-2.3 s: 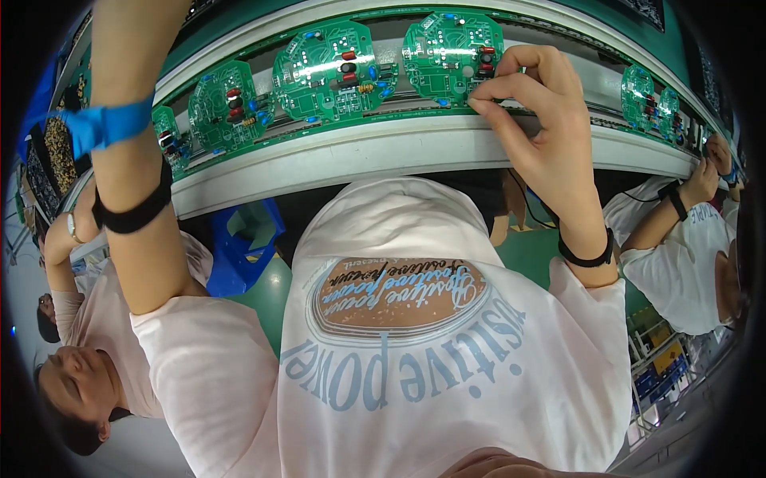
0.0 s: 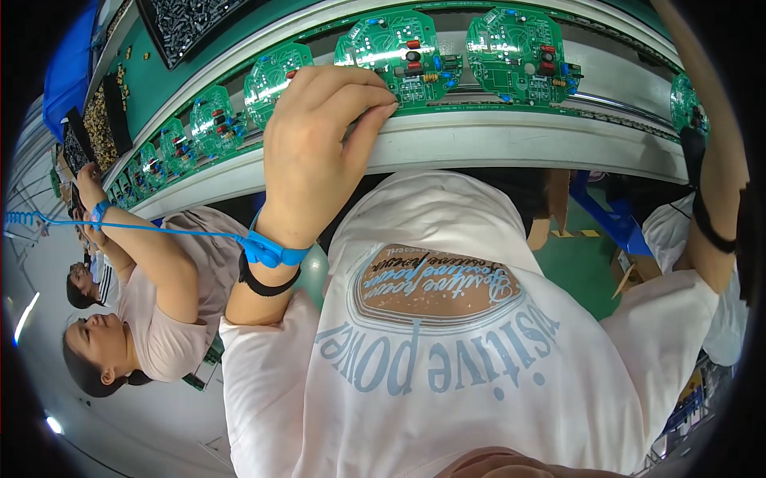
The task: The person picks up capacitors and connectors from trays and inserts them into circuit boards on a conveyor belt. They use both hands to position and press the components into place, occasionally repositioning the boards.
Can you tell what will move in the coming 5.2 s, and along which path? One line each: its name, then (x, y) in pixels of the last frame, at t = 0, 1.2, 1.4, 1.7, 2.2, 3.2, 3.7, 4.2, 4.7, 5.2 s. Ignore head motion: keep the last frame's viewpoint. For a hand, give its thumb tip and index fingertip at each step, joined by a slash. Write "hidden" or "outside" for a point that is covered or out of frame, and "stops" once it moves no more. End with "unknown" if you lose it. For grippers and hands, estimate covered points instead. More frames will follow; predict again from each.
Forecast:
white plastic connector: hidden (580, 67) (597, 63) (559, 58) (525, 55) (539, 46) stops
white plastic connector: hidden hidden hidden hidden outside (396, 57) (394, 52) stops
black cylindrical capacitor: hidden hidden hidden hidden hidden hidden hidden hidden (661, 62) (603, 63)
left hand: (383, 107)/(382, 99) outside outside outside (360, 1)/outside (389, 67)/(388, 56) (371, 72)/(380, 55) unknown

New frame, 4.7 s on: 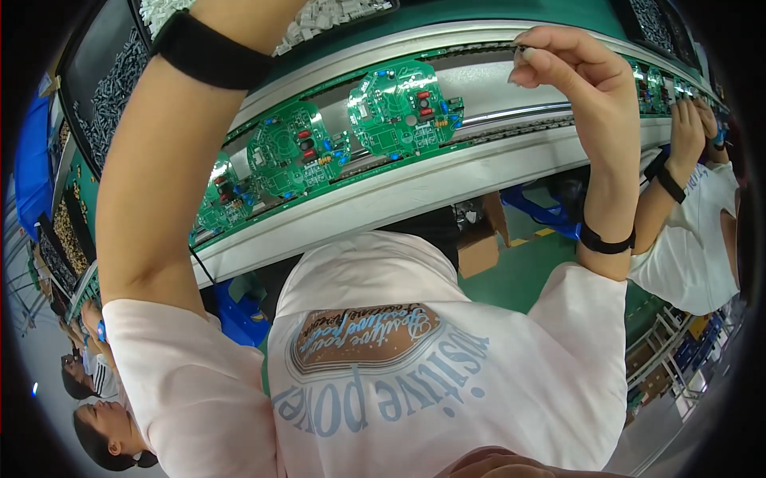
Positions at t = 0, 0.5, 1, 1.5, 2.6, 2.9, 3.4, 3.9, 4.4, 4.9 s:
black cylindrical capacitor: (521, 50) (443, 92) (453, 99) (461, 93) (472, 93) (468, 91) hidden hidden hidden hidden
black cylindrical capacitor: hidden hidden hidden hidden (332, 100) (331, 104) (351, 112) (347, 119) hidden hidden
left hand: outside outside (283, 60)/(285, 64) (298, 84)/(311, 72) (305, 95)/(330, 94) (303, 108)/(328, 92) (336, 115)/(339, 104) (336, 123)/(343, 110) (332, 123)/(338, 113) (347, 122)/(342, 120)
right hand: (536, 60)/(521, 41) (445, 78)/(437, 65) (451, 86)/(445, 74) (471, 92)/(463, 79) (492, 91)/(480, 79) (489, 93)/(478, 78) (451, 129)/(437, 109) (437, 138)/(431, 118) (443, 135)/(435, 116) (449, 135)/(441, 117)

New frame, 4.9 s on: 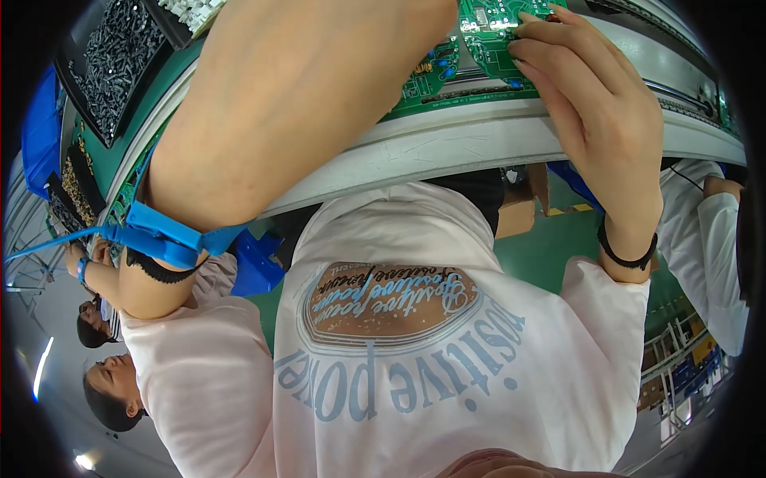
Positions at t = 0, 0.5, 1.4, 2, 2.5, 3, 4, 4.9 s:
right hand: (528, 79)/(524, 53) (602, 80)/(596, 60) unknown

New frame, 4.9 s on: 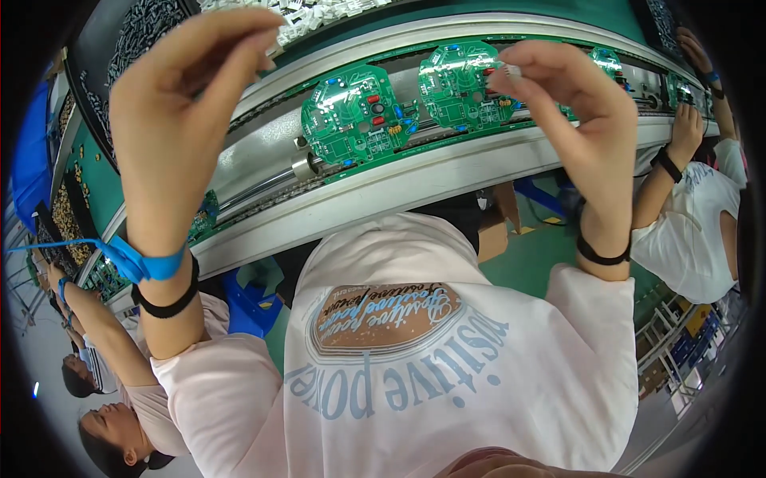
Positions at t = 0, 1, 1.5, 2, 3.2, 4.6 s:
white plastic connector: (512, 72) (444, 79) (444, 78) (376, 95) stops
white plastic connector: (273, 49) (301, 118) (316, 120) (331, 108) (258, 149) (258, 149)
left hand: (249, 37)/(263, 2) (288, 131)/(291, 110) (310, 129)/(308, 115) (322, 133)/(322, 125) (153, 43)/(144, 32) (270, 64)/(275, 42)
right hand: (523, 85)/(510, 62) (457, 84)/(455, 70) (468, 90)/(454, 73) (506, 6)/outside outside (421, 56)/(426, 50)

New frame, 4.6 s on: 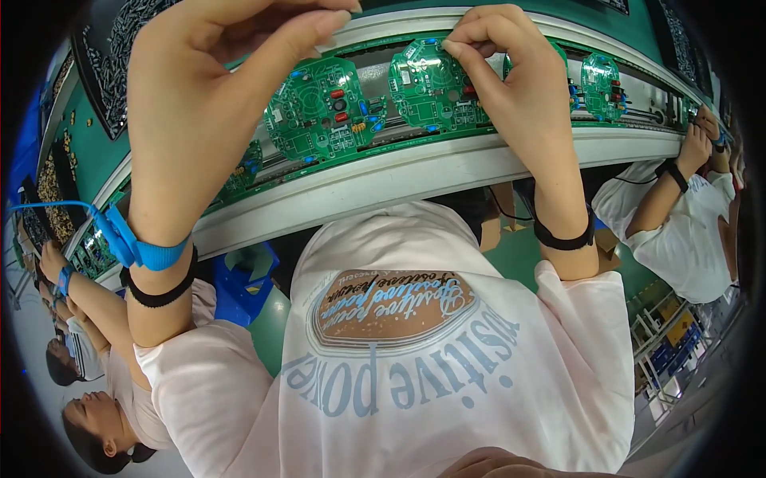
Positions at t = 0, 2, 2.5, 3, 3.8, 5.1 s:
black cylindrical capacitor: hidden hidden hidden hidden (546, 50) (527, 52)
left hand: (315, 23)/(321, 4) (419, 103)/(432, 90) (413, 112)/(425, 102) (418, 105)/(427, 96) (418, 104)/(421, 93) unknown

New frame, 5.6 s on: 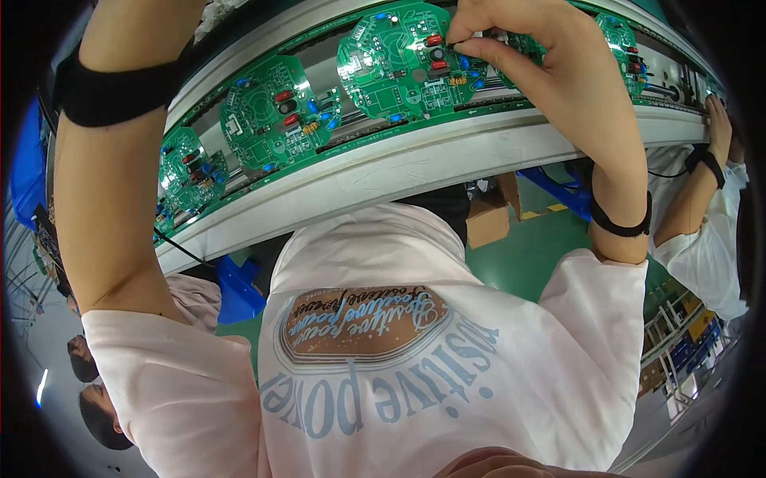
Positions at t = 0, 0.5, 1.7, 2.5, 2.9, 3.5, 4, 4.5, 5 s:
black cylindrical capacitor: (450, 47) (453, 45) (481, 39) (494, 41) (500, 40) (506, 40) (508, 41) hidden hidden
black cylindrical capacitor: hidden hidden (309, 47) (344, 67) (352, 66) (359, 64) hidden hidden hidden
right hand: (472, 50)/(464, 35) (450, 40)/(447, 28) (500, 42)/(493, 25) (517, 50)/(516, 40) (521, 49)/(520, 39) (527, 49)/(528, 38) (528, 38)/(527, 26) (604, 52)/(599, 32) outside

